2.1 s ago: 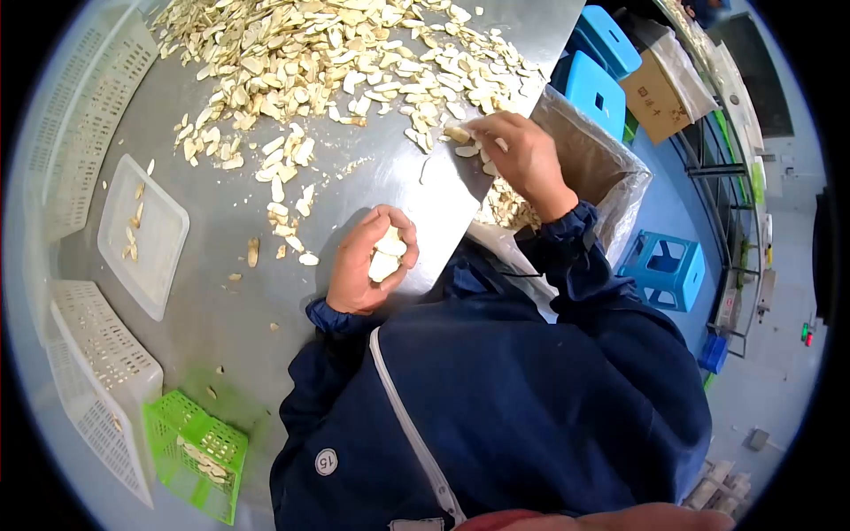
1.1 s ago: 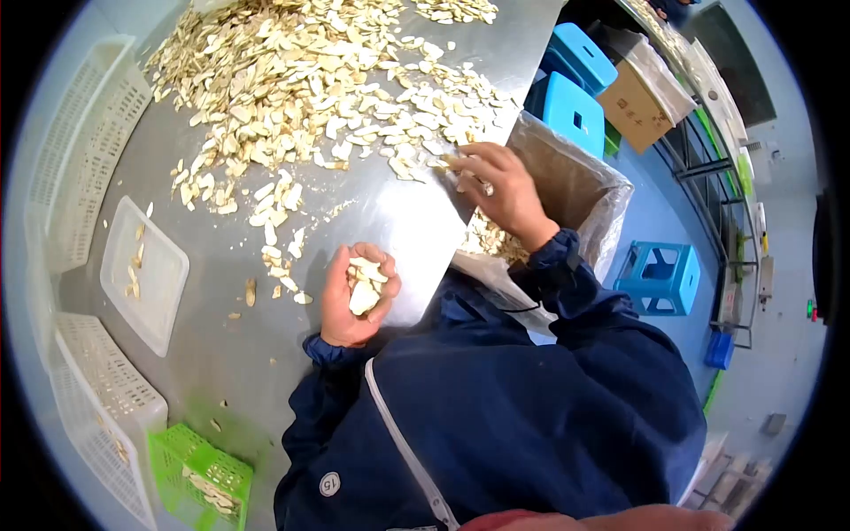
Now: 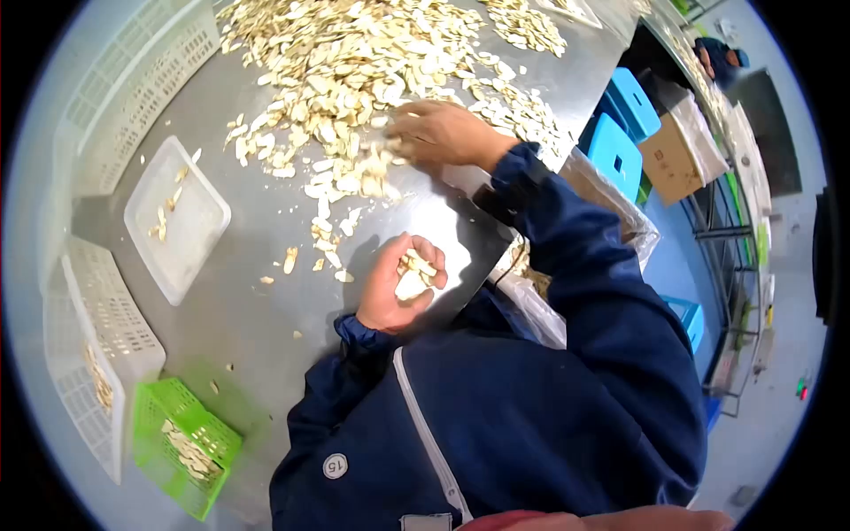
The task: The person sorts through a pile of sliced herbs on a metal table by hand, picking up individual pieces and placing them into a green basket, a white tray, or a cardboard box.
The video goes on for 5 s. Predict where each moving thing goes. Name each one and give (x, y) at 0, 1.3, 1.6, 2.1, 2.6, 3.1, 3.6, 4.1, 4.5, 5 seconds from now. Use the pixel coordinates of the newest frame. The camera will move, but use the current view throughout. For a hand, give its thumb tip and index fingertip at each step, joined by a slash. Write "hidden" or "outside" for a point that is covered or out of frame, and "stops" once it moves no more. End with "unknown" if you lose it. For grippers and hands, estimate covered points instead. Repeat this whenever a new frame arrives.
handful of pale herb slices: (414, 275) (428, 294) (430, 299) (413, 270) (418, 285) (415, 275) stops
left hand: (399, 232)/(424, 257) (441, 262)/(453, 284) (444, 268)/(454, 289) (393, 231)/(431, 250) (419, 247)/(437, 269) (415, 245)/(429, 256) (416, 244)/(431, 256) (405, 232)/(433, 244) (409, 240)/(434, 251) (412, 239)/(433, 255)
right hand: (402, 149)/(391, 132) (420, 181)/(412, 170) (372, 196)/(366, 186) (423, 210)/(408, 193) (461, 200)/(446, 185) (458, 132)/(456, 123) (457, 133)/(454, 133) (459, 225)/(439, 212) (478, 176)/(471, 162) (495, 191)/(478, 174)

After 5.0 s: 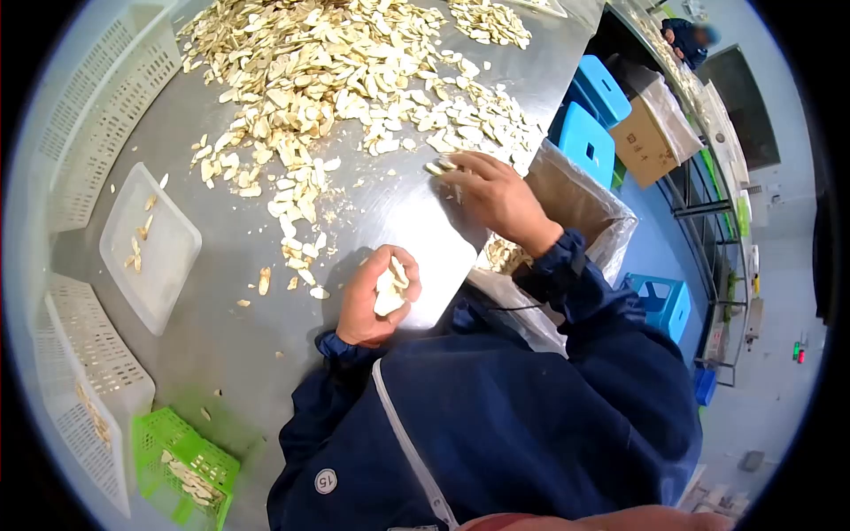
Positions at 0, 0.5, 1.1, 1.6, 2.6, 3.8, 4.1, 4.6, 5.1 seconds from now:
left hand: (383, 251)/(406, 264) (380, 250)/(403, 264) (380, 250)/(405, 265) (379, 251)/(408, 267) (386, 257)/(409, 271) (414, 303)/(403, 284) (378, 249)/(407, 264) stops
right hand: (465, 192)/(446, 177) (468, 138)/(468, 116) (450, 178)/(449, 163) (439, 110)/(435, 92) (424, 145)/(411, 136) (195, 190)/(198, 176) (349, 157)/(339, 138) (344, 172)/(342, 165) (265, 175)/(243, 159)

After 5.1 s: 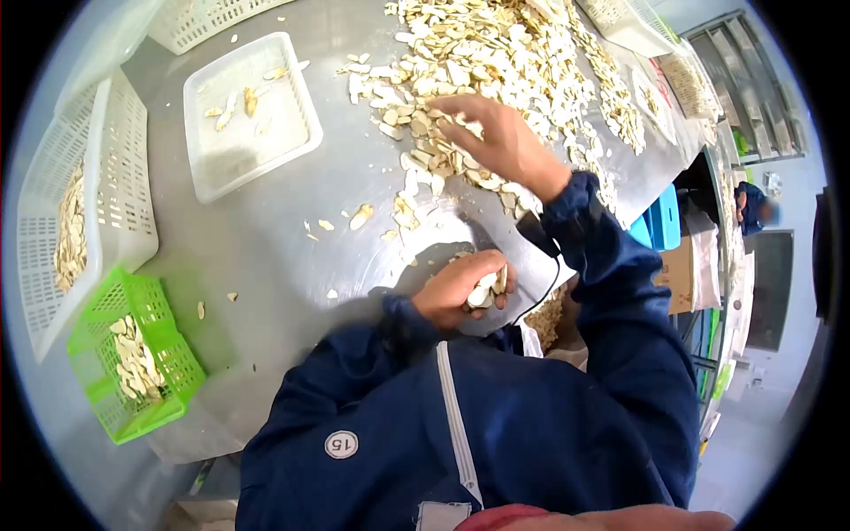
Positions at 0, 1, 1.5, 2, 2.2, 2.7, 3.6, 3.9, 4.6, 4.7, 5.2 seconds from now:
long pale herb slice: hidden (534, 189) (498, 262) (514, 276) (513, 280) hidden hidden hidden hidden hidden hidden
left hand: (501, 254)/(511, 279) (503, 257)/(511, 280) (493, 255)/(508, 266) (507, 258)/(517, 277) (510, 265)/(515, 284) (512, 270)/(512, 283) (511, 262)/(517, 280) (510, 262)/(512, 283) (512, 257)/(514, 286) (513, 257)/(515, 287) (511, 264)/(513, 281)
right hand: (447, 130)/(433, 102) (538, 199)/(534, 190) (532, 226)/(526, 204) (541, 183)/(543, 173) (556, 193)/(555, 184) (551, 193)/(545, 192) (550, 194)/(546, 178) (536, 198)/(534, 180) (540, 201)/(536, 192) (536, 187)/(533, 178) (515, 163)/(519, 158)

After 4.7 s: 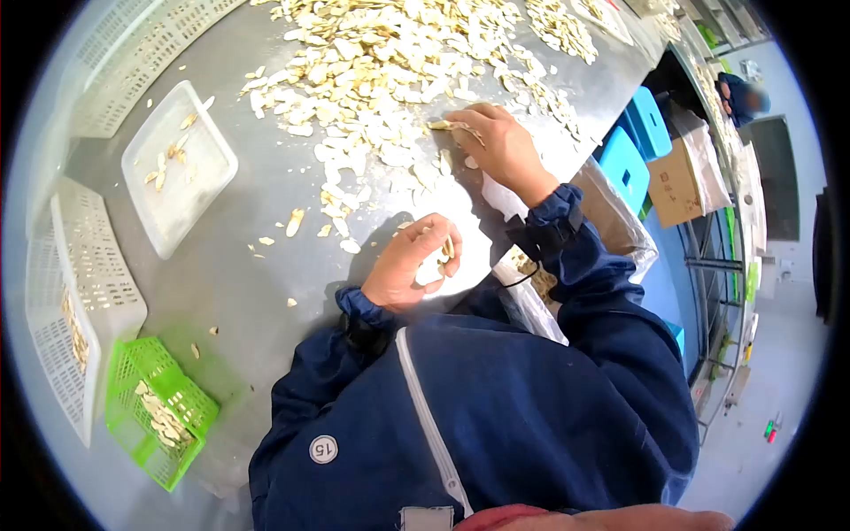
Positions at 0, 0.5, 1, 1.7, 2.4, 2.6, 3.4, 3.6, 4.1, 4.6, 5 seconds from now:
handful of pale herb slices: (433, 263) (431, 265) (440, 299) (444, 280) (443, 285) stops
left hand: (440, 217)/(457, 248) (444, 225)/(455, 241) (473, 275)/(476, 286) (467, 247)/(472, 269) (473, 253)/(474, 273) stops
right hand: (461, 131)/(457, 122) (435, 113)/(440, 106) (333, 187)/(289, 165) (527, 145)/(521, 129) (431, 162)/(420, 149) (317, 122)/(293, 80) (460, 220)/(447, 191) (441, 188)/(434, 163) (476, 168)/(474, 127) (569, 171)/(570, 150) (481, 66)/(479, 65)

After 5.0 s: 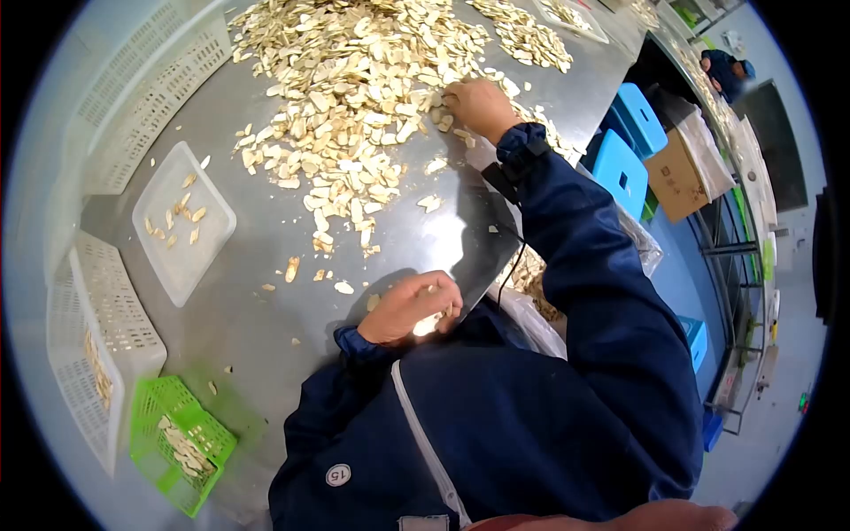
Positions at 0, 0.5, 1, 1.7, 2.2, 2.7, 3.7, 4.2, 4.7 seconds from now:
right hand: (451, 97)/(450, 96) (437, 82)/(426, 66) (448, 87)/(443, 81) (261, 155)/(239, 129) (449, 147)/(432, 134) (422, 142)/(414, 135) (418, 145)/(425, 136) (269, 131)/(266, 118) (330, 140)/(314, 139)

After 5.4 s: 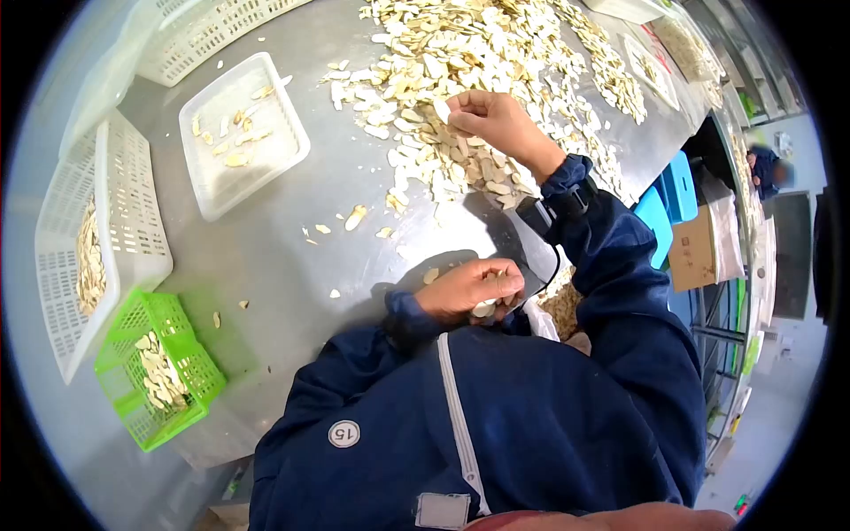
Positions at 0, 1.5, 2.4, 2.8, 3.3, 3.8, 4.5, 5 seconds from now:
broad pale herb slice: hidden hidden hidden hidden (479, 165) (311, 59) (291, 137) (291, 137)
right hand: (453, 117)/(450, 115) (530, 105)/(526, 102) (420, 89)/(412, 67) (530, 174)/(530, 157) (486, 174)/(489, 161) (417, 104)/(406, 70) (495, 173)/(496, 155) (542, 197)/(540, 184)

